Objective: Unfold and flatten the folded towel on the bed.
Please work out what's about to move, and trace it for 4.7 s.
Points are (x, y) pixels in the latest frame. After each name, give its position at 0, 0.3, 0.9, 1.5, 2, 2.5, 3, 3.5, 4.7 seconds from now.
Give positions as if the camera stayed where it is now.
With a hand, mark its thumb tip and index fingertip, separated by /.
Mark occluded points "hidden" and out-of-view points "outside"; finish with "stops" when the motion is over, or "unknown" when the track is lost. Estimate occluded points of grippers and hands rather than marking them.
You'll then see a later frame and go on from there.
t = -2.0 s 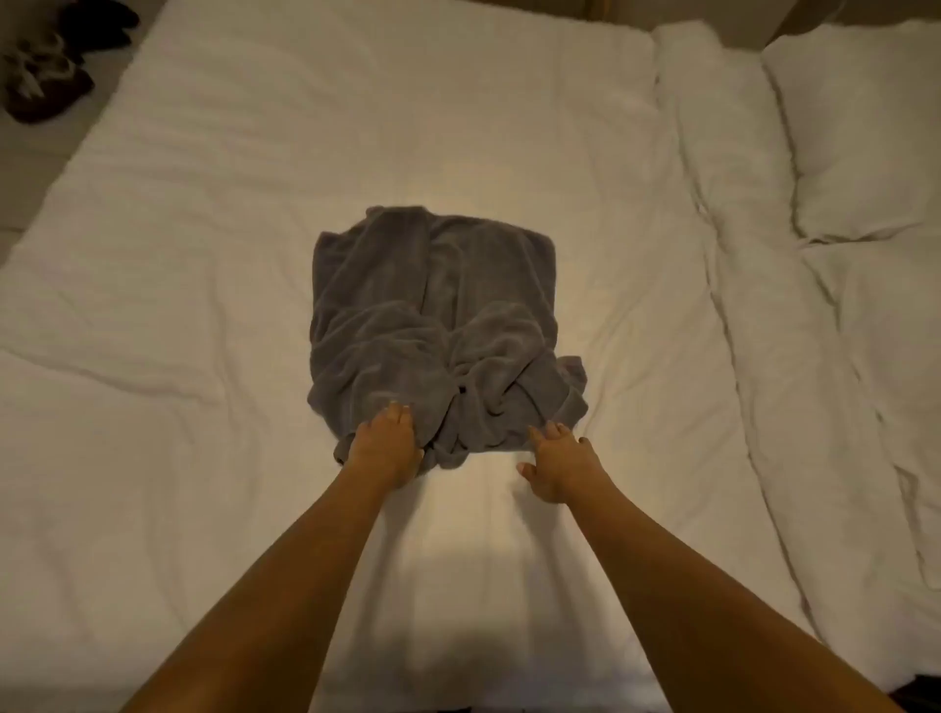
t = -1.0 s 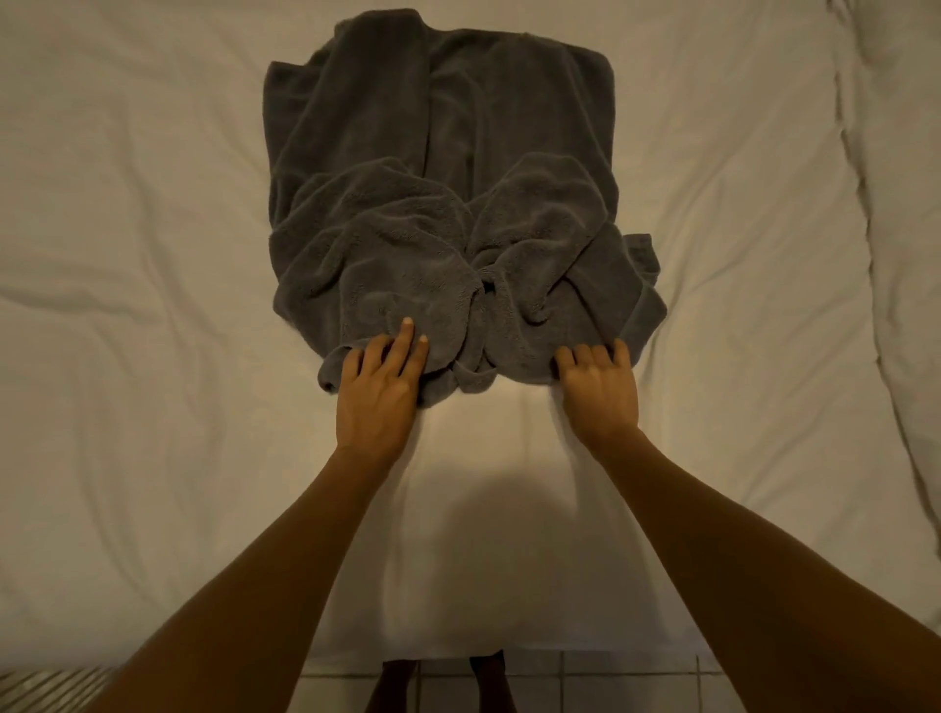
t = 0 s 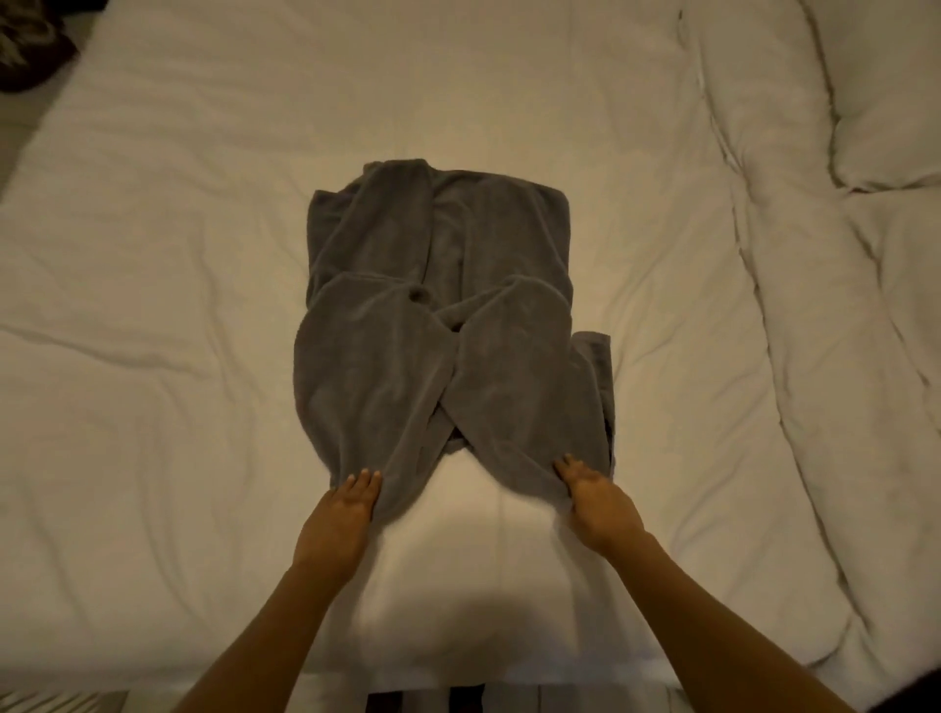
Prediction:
gray towel: (444, 326) (447, 324) (459, 276) outside (473, 161) (466, 223) (470, 229) (449, 328) (429, 372)
left hand: (363, 493)/(376, 449) (366, 482)/(363, 434) (400, 256)/(368, 200) unknown
right hand: (570, 489)/(556, 449) (576, 492)/(564, 452) (558, 280)/(577, 264) unknown

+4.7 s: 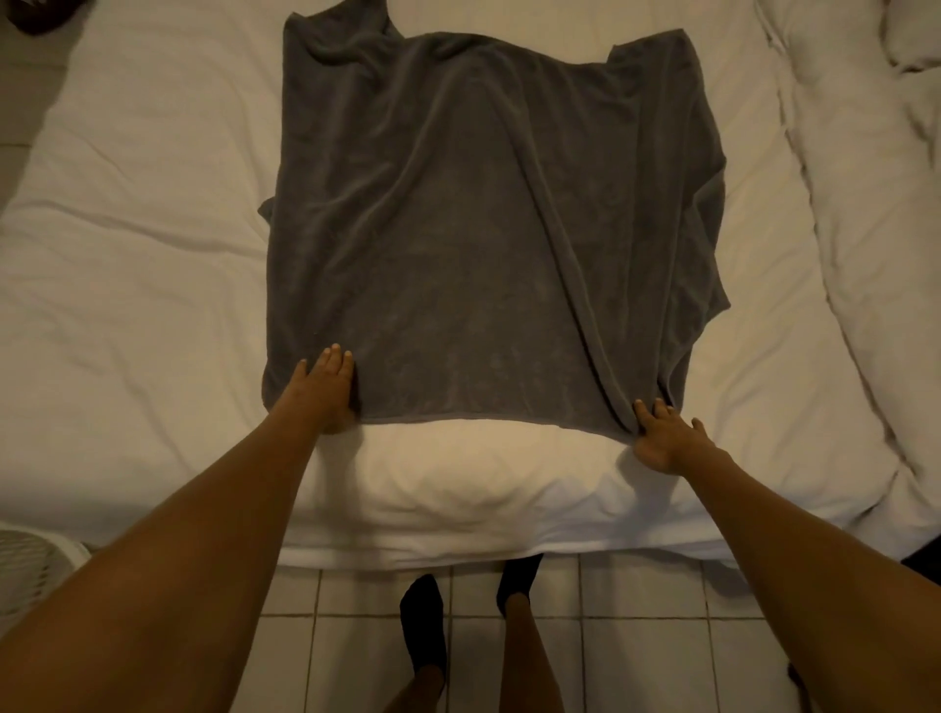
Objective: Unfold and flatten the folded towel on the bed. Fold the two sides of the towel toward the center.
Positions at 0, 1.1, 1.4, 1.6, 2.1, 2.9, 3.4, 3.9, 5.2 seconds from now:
gray towel: (485, 235) (510, 231) (519, 228) (528, 223) (577, 212) (592, 214) (587, 213) (581, 230) (457, 266)
left hand: (358, 406)/(348, 346) (642, 245)/(640, 204) (661, 236)/(663, 196) (661, 228)/(665, 194) (688, 199)/(690, 165) (705, 157)/(718, 131) (703, 129)/(717, 113) (685, 122)/(688, 113) (431, 87)/(458, 50)
right hand: (631, 436)/(637, 396) (711, 279)/(726, 271) (699, 281)/(711, 274) (701, 274)/(705, 277) (803, 316)/(823, 319) (759, 256)/(789, 255) (747, 263)/(779, 259) (748, 261)/(768, 263) (543, 268)/(571, 246)

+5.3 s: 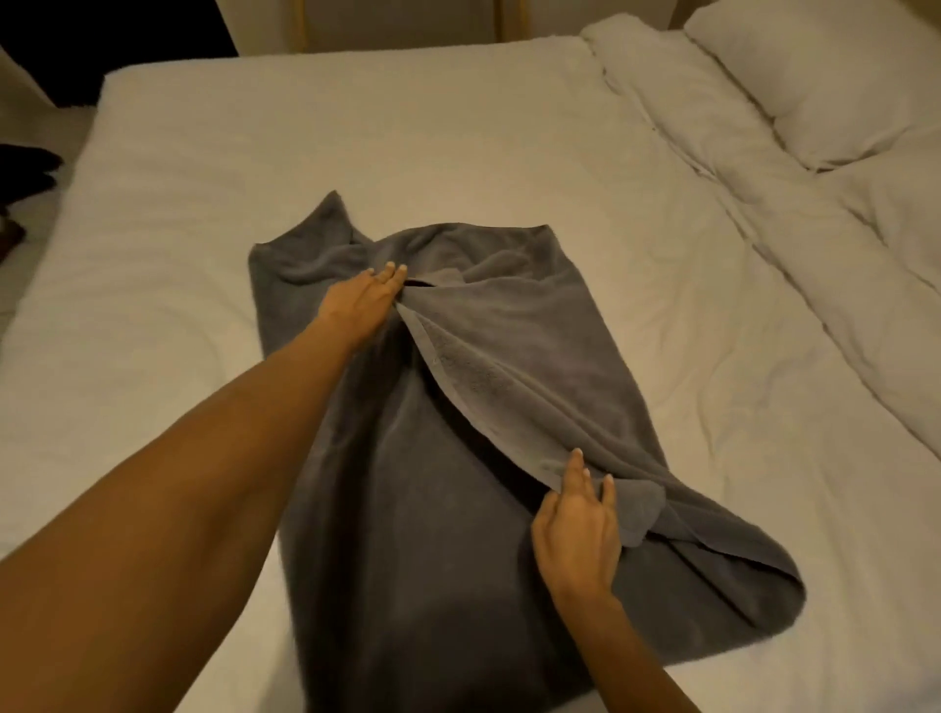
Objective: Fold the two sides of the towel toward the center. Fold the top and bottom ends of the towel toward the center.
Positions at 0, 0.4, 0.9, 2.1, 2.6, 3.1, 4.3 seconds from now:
gray towel: (478, 463) (459, 455) (382, 461) (344, 447) (344, 447) (353, 427) (334, 277)
left hand: (380, 294)/(402, 258) (138, 254)/(179, 223) outside (346, 356)/(352, 315) (444, 312)/(464, 290) (443, 323)/(461, 302) outside
right hand: (561, 489)/(584, 450) (287, 556)/(313, 486) (15, 649)/(68, 558) (477, 474)/(520, 453) (501, 494)/(539, 476) (507, 483)/(514, 492) outside

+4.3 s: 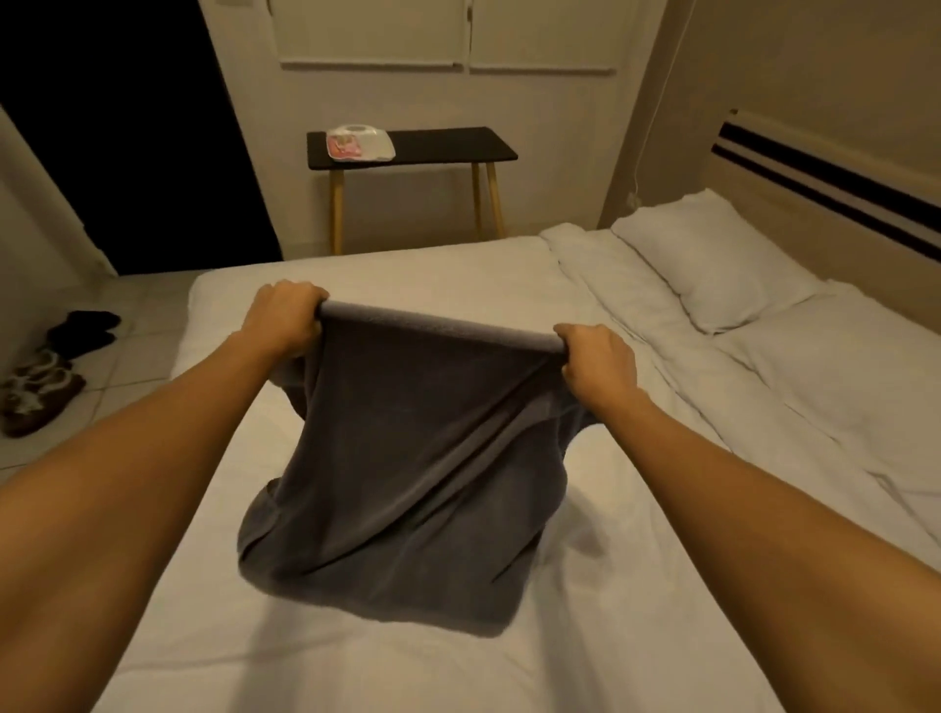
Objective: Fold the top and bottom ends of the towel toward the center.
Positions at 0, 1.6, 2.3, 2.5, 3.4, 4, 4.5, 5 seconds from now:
gray towel: (419, 456) (470, 505) (481, 277) (496, 307) (500, 497) (500, 505) (533, 575) (535, 598)
left hand: (310, 317)/(319, 310) (401, 560)/(385, 527) (316, 173)/(303, 90) (330, 285)/(323, 218) (443, 646)/(427, 604) (442, 648)/(433, 606) outside outside
right hand: (573, 355)/(560, 335) (596, 498)/(587, 468) (633, 152)/(627, 114) (633, 225)/(624, 181) (637, 577)/(627, 541) (638, 587)/(621, 545) (717, 703)/(693, 641) outside/(697, 668)

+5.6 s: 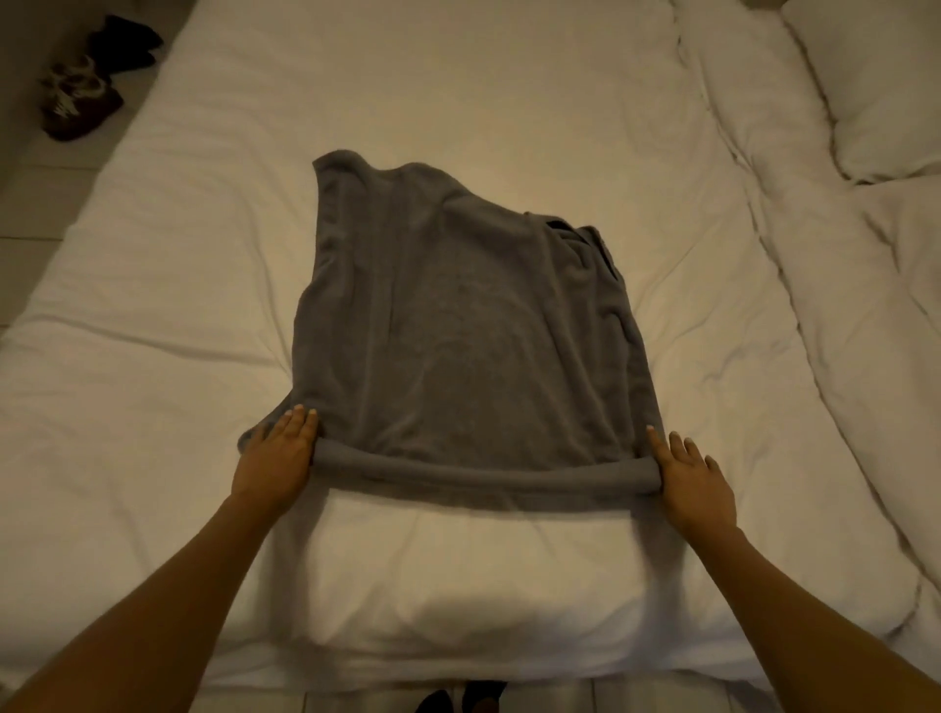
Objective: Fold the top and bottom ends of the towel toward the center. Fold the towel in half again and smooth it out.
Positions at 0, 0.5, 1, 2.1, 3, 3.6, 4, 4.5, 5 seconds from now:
gray towel: (468, 345) (486, 299) (480, 235) (472, 240) (479, 303) (479, 384) (490, 391) (490, 391) (462, 381)
left hand: (307, 440)/(310, 401) (328, 282)/(325, 263) (329, 113)/(323, 92) (421, 289)/(396, 265) (364, 369)/(369, 326) (374, 487)/(363, 429) (388, 454)/(366, 413) (319, 447)/(301, 416) (288, 450)/(282, 440)
right hand: (652, 467)/(655, 421) (646, 312)/(654, 275) (641, 165)/(651, 118) (538, 309)/(560, 275) (612, 374)/(601, 340) (604, 495)/(605, 441) (541, 461)/(558, 426) (460, 390)/(480, 355) (281, 339)/(289, 299)

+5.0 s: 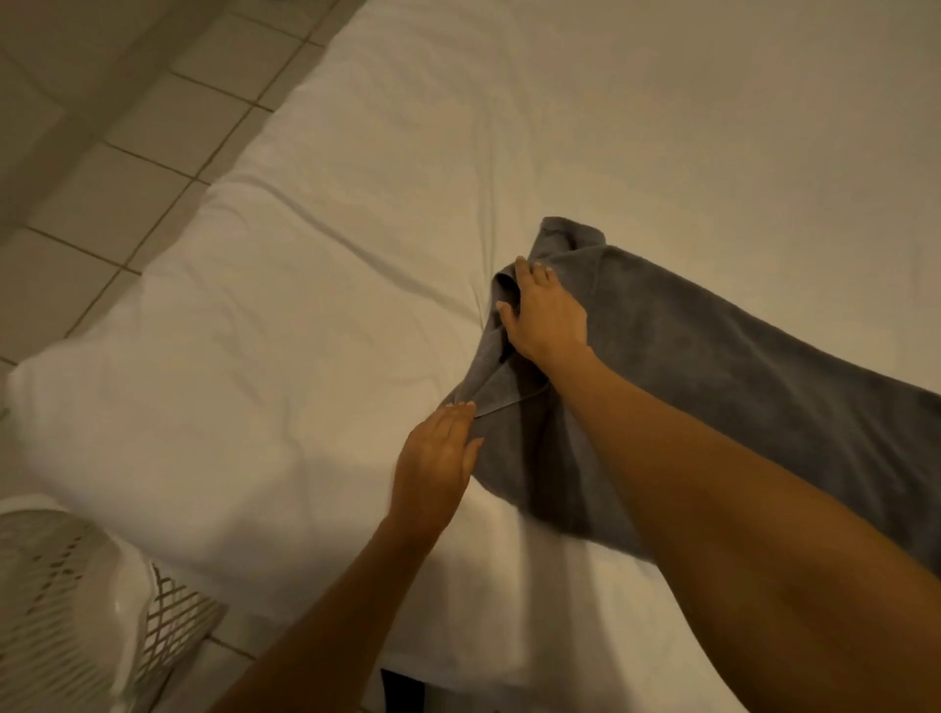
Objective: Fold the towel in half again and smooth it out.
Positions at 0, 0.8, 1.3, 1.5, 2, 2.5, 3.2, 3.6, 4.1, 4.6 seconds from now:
gray towel: (698, 426) (659, 421) (679, 422) (679, 422) (679, 422) (674, 430) (688, 436) (744, 457) (766, 484) (768, 493)
left hand: (483, 439)/(469, 418) (427, 351)/(428, 362) (469, 352)/(459, 321) (504, 369)/(497, 329) (496, 303)/(541, 263) (473, 280)/(563, 274) (504, 289)/(548, 273) (653, 269)/(682, 268) (872, 349)/(883, 352) outside
right hand: (503, 298)/(525, 253) (539, 189)/(534, 208) (531, 251)/(546, 220) (579, 319)/(600, 288) (458, 419)/(494, 378) (430, 415)/(489, 384) (491, 419)/(509, 380) (646, 440)/(695, 427) (845, 567)/(904, 554) outside

